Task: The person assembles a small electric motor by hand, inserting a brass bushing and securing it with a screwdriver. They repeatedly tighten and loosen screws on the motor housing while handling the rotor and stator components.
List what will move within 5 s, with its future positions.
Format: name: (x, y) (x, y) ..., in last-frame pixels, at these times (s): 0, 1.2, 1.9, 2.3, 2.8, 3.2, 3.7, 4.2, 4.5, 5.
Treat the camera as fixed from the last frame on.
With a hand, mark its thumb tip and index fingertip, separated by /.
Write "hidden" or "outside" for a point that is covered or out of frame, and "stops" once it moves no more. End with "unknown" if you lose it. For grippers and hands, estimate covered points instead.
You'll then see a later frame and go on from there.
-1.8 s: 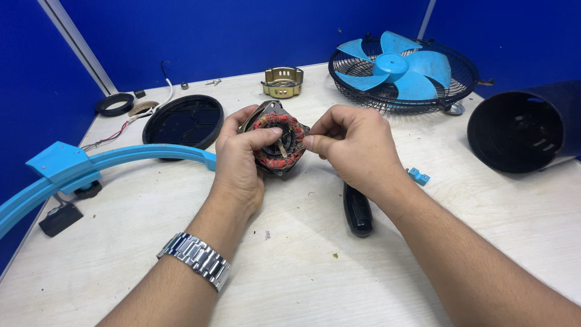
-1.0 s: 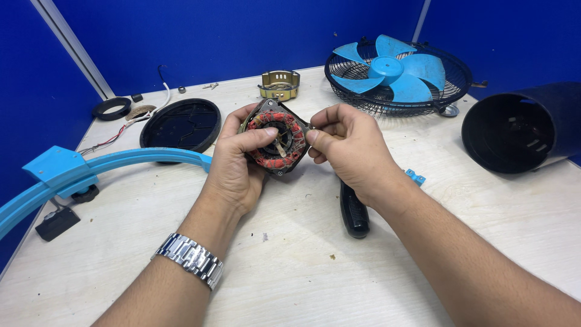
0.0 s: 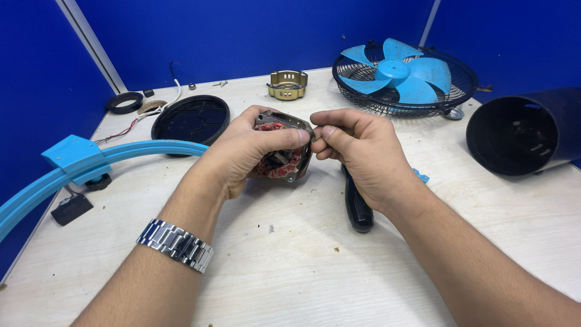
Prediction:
left hand: (303, 135)/(281, 120) (296, 128)/(281, 111) (284, 125)/(278, 108) (284, 127)/(279, 110) (285, 131)/(281, 114) (289, 134)/(284, 114) (289, 136)/(284, 112) (291, 134)/(285, 107) stops
right hand: (325, 131)/(312, 120) (387, 165)/(382, 160) (369, 172)/(372, 169) (366, 170)/(370, 170) (335, 134)/(340, 129) (317, 120)/(322, 116) (315, 126)/(316, 120) (320, 124)/(318, 118) (316, 121)/(316, 113) (316, 129)/(315, 121)

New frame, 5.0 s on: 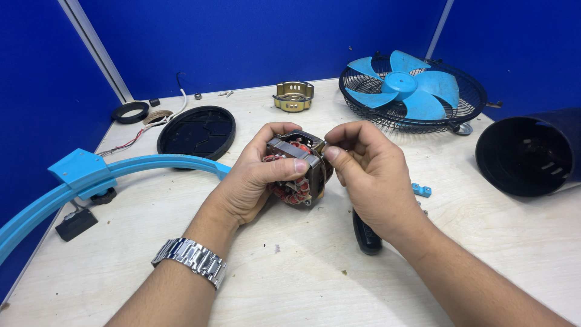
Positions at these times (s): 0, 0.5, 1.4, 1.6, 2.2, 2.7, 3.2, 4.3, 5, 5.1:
left hand: (303, 162)/(298, 128) (306, 170)/(307, 133) (298, 183)/(294, 154) (297, 183)/(295, 156) (298, 178)/(296, 153) (300, 183)/(297, 156) stops
right hand: (327, 151)/(326, 143) (322, 158)/(315, 153) (315, 160)/(313, 154) (311, 158)/(305, 157) (309, 158)/(308, 160) (310, 166)/(310, 158) (315, 165)/(310, 165) (308, 157)/(310, 167) (314, 151)/(314, 163) (313, 150)/(313, 161)

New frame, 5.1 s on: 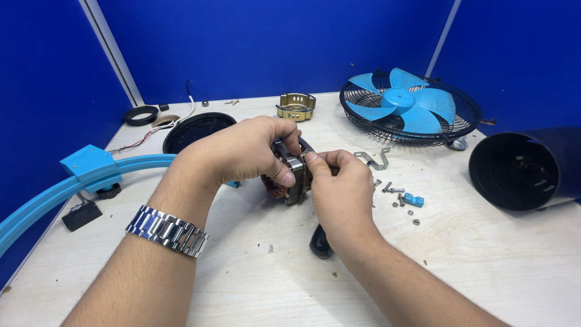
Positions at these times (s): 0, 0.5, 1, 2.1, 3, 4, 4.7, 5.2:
small metal nut: hidden hidden hidden (308, 168) hidden hidden hidden (319, 164)
right hand: (311, 155)/(311, 166) (309, 161)/(308, 168) (308, 162)/(309, 169) (311, 174)/(309, 168) (320, 162)/(319, 167) (318, 160)/(324, 173) (308, 169)/(309, 165) (323, 167)/(309, 165)

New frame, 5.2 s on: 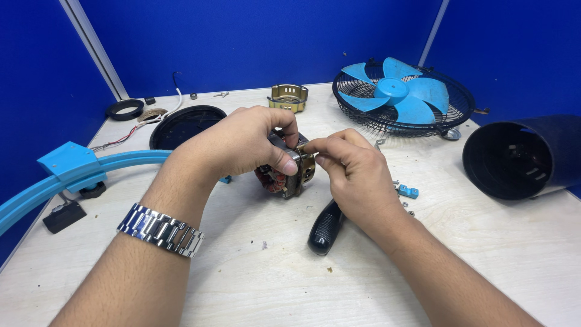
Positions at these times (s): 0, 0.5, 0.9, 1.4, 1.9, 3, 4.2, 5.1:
electric motor with red windings: (290, 163) (291, 164) (291, 166) (293, 164) (292, 146) (284, 150) (286, 149) (288, 147)
black-handled screwdriver: (327, 225) (327, 225) (327, 225) (327, 225) (353, 195) (342, 235) stops
left hand: (301, 171)/(294, 148) (302, 171)/(294, 148) (299, 172)/(295, 150) (299, 171)/(295, 148) (296, 158)/(289, 137) (289, 164)/(282, 138) (291, 161)/(287, 136) (291, 160)/(287, 136)
right hand: (318, 158)/(305, 156) (321, 163)/(311, 158) (324, 158)/(312, 154) (332, 179)/(324, 169) (274, 202)/(260, 197) (306, 132)/(302, 137) (295, 131)/(306, 138) (312, 135)/(304, 138)

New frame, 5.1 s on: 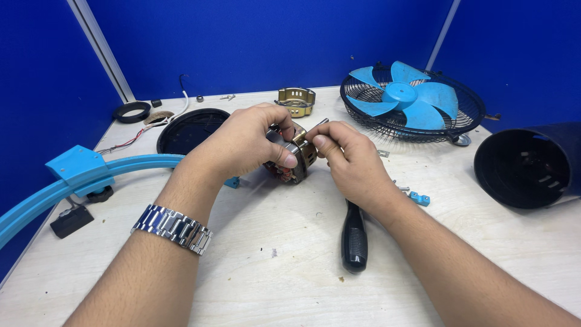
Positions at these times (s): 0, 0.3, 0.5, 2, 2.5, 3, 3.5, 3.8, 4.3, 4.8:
right hand: (317, 141)/(310, 143) (308, 145)/(304, 143) (308, 144)/(311, 139) (317, 148)/(302, 148) (316, 149)/(303, 147) (314, 153)/(302, 142) (312, 154)/(307, 152) (313, 157)/(305, 153) (307, 160)/(296, 148) (308, 153)/(301, 150)

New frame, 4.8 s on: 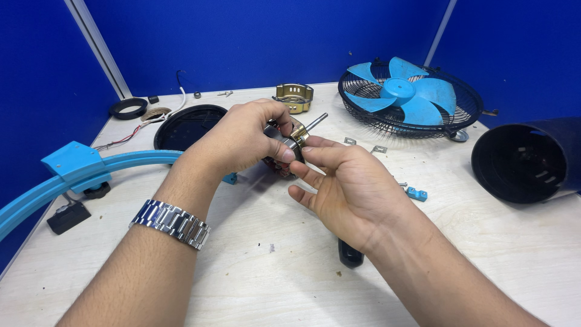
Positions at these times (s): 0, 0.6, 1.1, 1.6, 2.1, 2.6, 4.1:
right hand: (306, 148)/(299, 146) (308, 152)/(299, 147) (304, 154)/(297, 146) (305, 159)/(299, 147) (302, 158)/(294, 139) (309, 155)/(297, 139) (302, 164)/(297, 150)

